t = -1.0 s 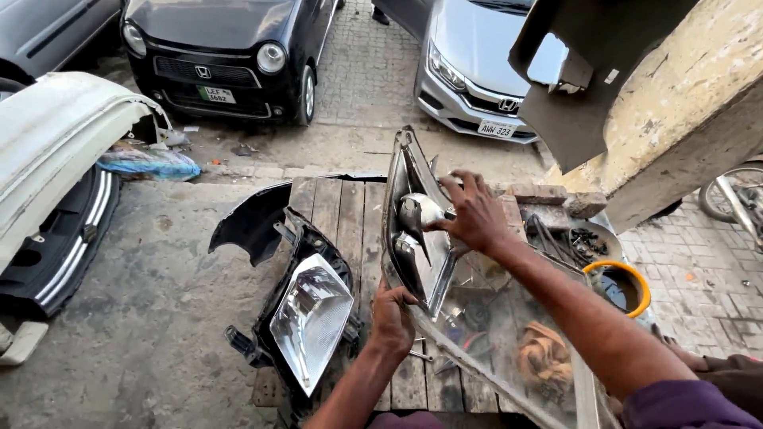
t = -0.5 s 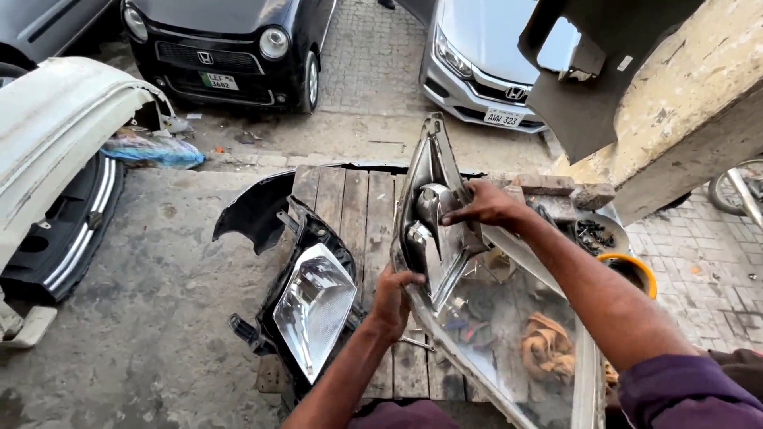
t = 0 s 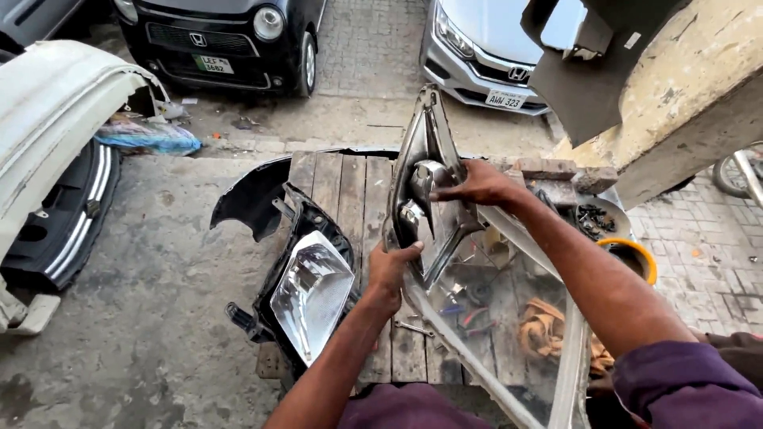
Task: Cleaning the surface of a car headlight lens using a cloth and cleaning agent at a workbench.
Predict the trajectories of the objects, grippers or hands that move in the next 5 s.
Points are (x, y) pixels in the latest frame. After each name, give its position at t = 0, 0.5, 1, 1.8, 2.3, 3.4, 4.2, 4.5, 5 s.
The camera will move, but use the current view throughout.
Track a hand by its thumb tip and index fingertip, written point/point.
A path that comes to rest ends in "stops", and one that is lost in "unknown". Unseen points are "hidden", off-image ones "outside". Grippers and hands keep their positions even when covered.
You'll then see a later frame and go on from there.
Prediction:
clear headlight lens with chrome insert: (479, 262) (465, 246) (460, 235) (441, 213) (390, 162) (406, 143) (420, 140) (411, 146) (401, 178)
left hand: (421, 245)/(407, 238) (401, 236)/(392, 240) (415, 235)/(401, 234) (389, 209)/(376, 210) (327, 171)/(312, 180) (344, 155)/(331, 170) (361, 142)/(345, 161) (355, 154)/(342, 172) (347, 188)/(330, 203)
right hand: (425, 202)/(442, 188) (447, 145)/(449, 163) (449, 189)/(456, 185) (443, 183)/(435, 170) (454, 340)/(447, 341) (470, 224)/(470, 218) (466, 225)/(464, 224) (466, 222)/(469, 217) (509, 183)/(511, 183)

